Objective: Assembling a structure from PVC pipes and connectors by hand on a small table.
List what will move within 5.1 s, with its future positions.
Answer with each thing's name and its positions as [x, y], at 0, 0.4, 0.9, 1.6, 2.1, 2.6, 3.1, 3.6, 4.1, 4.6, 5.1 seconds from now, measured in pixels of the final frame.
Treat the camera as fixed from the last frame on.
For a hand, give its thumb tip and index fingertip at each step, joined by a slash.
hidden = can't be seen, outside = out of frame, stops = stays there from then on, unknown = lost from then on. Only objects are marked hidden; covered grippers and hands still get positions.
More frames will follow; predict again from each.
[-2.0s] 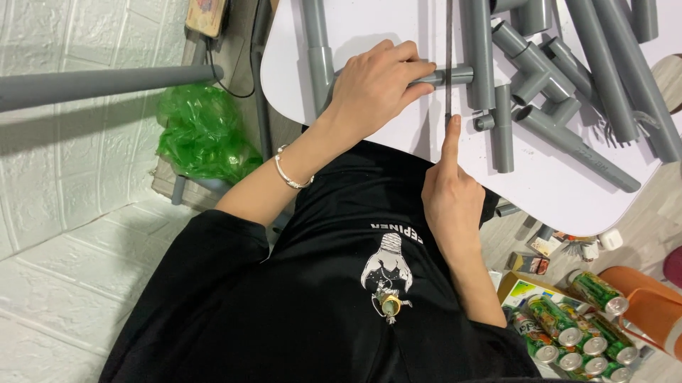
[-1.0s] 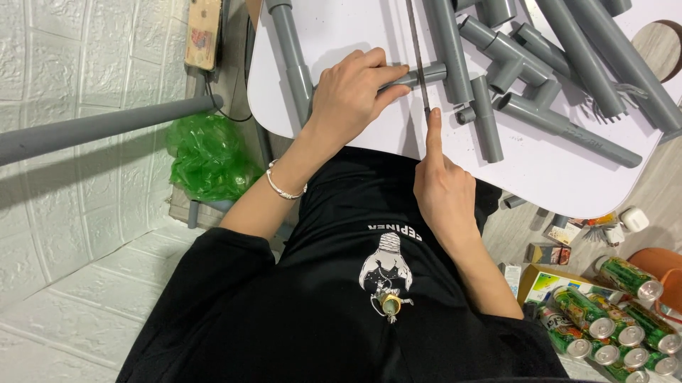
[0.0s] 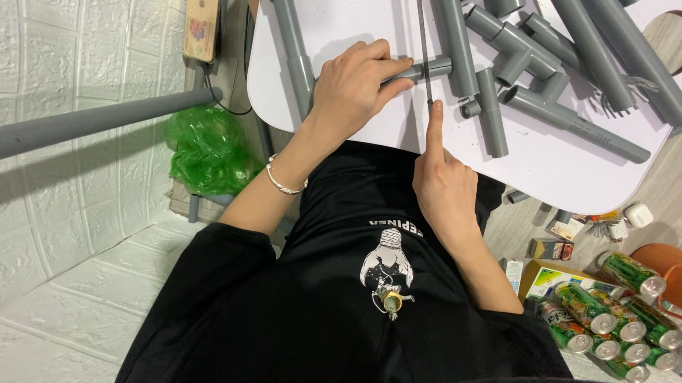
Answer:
thin metal saw blade: [424, 43] [424, 42] [425, 49] [424, 51] [421, 56] [420, 37] [422, 42] [424, 58] [423, 66] [424, 61] [422, 51]
right hand: [434, 157]/[444, 104] [435, 159]/[445, 105] [438, 166]/[448, 115] [435, 174]/[444, 123] [434, 177]/[443, 129] [431, 165]/[442, 114] [431, 161]/[434, 109] [436, 178]/[440, 126] [435, 184]/[438, 134] [431, 183]/[444, 135] [436, 175]/[444, 123]

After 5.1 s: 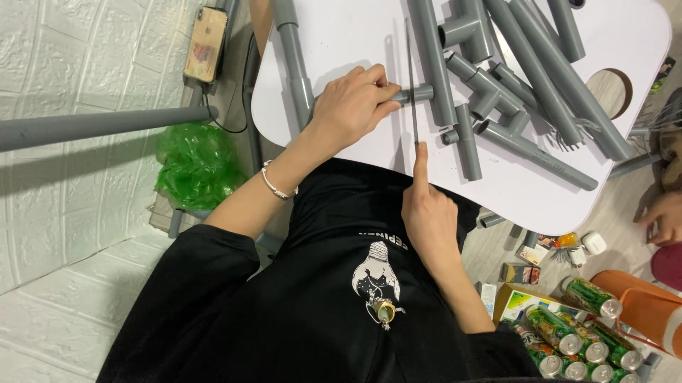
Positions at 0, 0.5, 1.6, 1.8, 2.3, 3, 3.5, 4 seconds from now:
thin metal saw blade: [411, 83] [411, 79] [411, 95] [412, 97] [412, 102] [405, 109] [405, 96] [412, 94]
gray PVC pipe assembly with blue and red tap: [298, 79] [299, 77] [300, 81] [301, 79] [301, 79] [288, 85] [302, 93] [299, 92]
left hand: [394, 102]/[392, 94] [395, 106]/[393, 97] [394, 110]/[394, 99] [395, 111]/[395, 100] [395, 114]/[395, 103] [389, 112]/[388, 100] [399, 116]/[395, 105] [397, 111]/[395, 98]
right hand: [420, 191]/[428, 145] [419, 187]/[430, 143] [416, 200]/[423, 155] [421, 198]/[425, 153] [418, 203]/[424, 158] [409, 208]/[416, 164] [410, 197]/[415, 150] [419, 199]/[425, 151]

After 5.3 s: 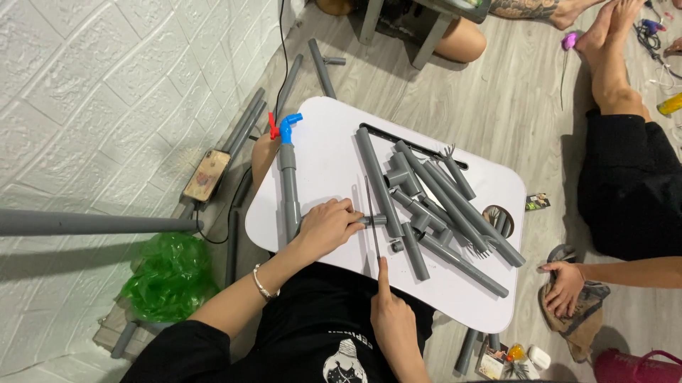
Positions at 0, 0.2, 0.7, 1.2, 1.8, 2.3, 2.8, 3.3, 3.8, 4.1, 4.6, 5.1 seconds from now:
right hand: [383, 301]/[389, 259] [381, 302]/[388, 260] [378, 297]/[387, 256] [381, 290]/[389, 252] [383, 305]/[390, 265] [381, 298]/[390, 258] [384, 294]/[390, 254] [385, 296]/[391, 256] [387, 309]/[397, 270] [390, 309]/[394, 279] [386, 290]/[394, 257] [392, 282]/[388, 249]

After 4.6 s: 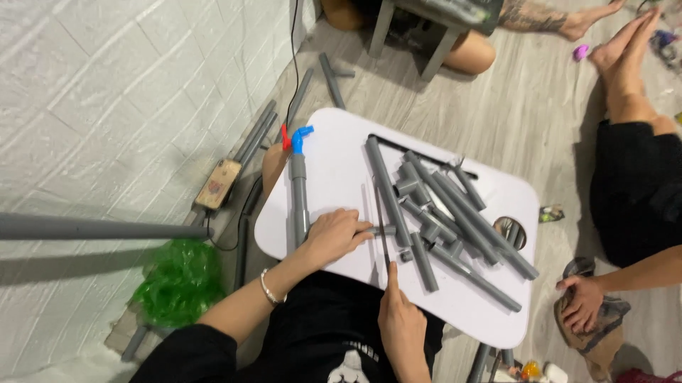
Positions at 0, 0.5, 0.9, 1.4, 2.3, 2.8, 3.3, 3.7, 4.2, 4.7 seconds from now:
thin metal saw blade: [383, 227] [380, 215] [379, 212] [379, 219] [381, 231] [380, 234] [383, 231] [382, 227] [376, 215] [391, 224]
right hand: [390, 296]/[399, 263] [397, 288]/[393, 255] [395, 285]/[390, 253] [399, 298]/[398, 263] [396, 302]/[396, 267] [396, 316]/[400, 281] [402, 308]/[404, 275] [404, 303]/[398, 268] [398, 286]/[392, 255] [412, 275]/[412, 260]

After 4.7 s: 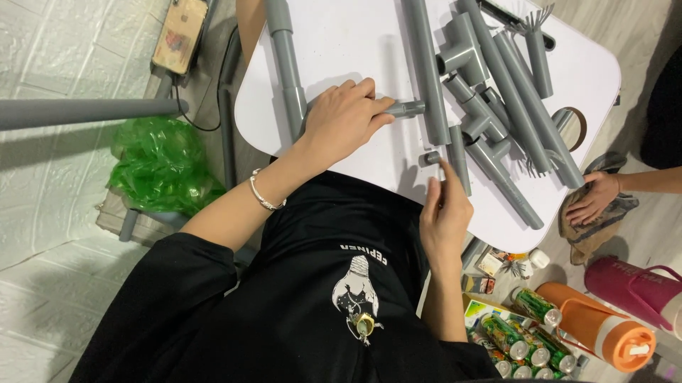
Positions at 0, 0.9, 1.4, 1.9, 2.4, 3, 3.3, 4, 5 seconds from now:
thin metal saw blade: [424, 106] [404, 82] [401, 76] [403, 85] [406, 116] [403, 100] stops
right hand: [437, 180]/[441, 159] [414, 179]/[422, 143] [416, 175]/[423, 137] [406, 186]/[413, 146] [413, 217]/[421, 175] [408, 202]/[413, 165] [414, 201]/[422, 164] stops

